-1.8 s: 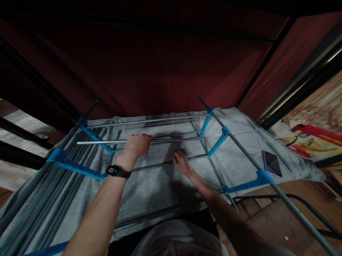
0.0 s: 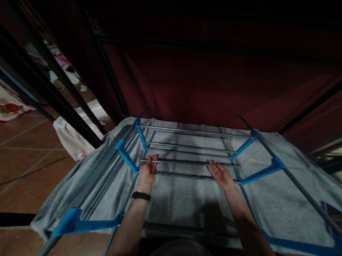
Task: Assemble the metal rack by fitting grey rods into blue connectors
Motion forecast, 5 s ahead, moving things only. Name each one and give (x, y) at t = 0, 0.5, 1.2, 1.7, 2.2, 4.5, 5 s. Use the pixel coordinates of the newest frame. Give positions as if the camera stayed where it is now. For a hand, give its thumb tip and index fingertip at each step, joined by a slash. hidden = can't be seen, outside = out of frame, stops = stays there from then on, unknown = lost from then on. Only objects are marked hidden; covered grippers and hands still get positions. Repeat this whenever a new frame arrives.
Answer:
right hand: (216, 165)/(217, 163) (215, 166)/(217, 165) (217, 165)/(218, 163) (217, 164)/(218, 163) (217, 164)/(218, 163) (281, 232)/(284, 237) unknown

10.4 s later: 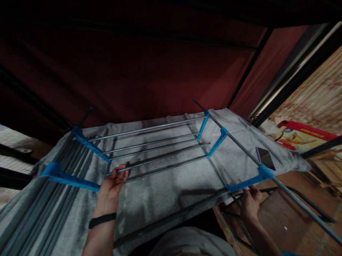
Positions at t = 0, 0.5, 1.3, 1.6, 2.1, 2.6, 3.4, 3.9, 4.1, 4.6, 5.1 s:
grey metal rod: (161, 157) (161, 159) (159, 159) (163, 158) (160, 156) (166, 152) (158, 153) (145, 155) (144, 154) (145, 151) (147, 149)
metal rack frame with blue connectors: (160, 174) (161, 173) (158, 171) (162, 167) stops
left hand: (117, 173)/(117, 169) (117, 176)/(116, 171) (114, 178)/(112, 173) (117, 178)/(115, 172) (115, 178)/(113, 172) (125, 168)/(127, 165) (155, 157)/(160, 152) (158, 154)/(161, 148) (156, 150)/(158, 146) (160, 144)/(161, 141) (163, 143)/(163, 140)
right hand: (242, 189)/(246, 188) (233, 180)/(235, 178) (231, 194)/(235, 192) (209, 184)/(211, 180) (190, 142)/(191, 143) (192, 143)/(193, 145) (185, 143)/(187, 145) (192, 140)/(192, 139) (196, 137)/(198, 136) (202, 129)/(204, 123) (200, 127)/(201, 122)

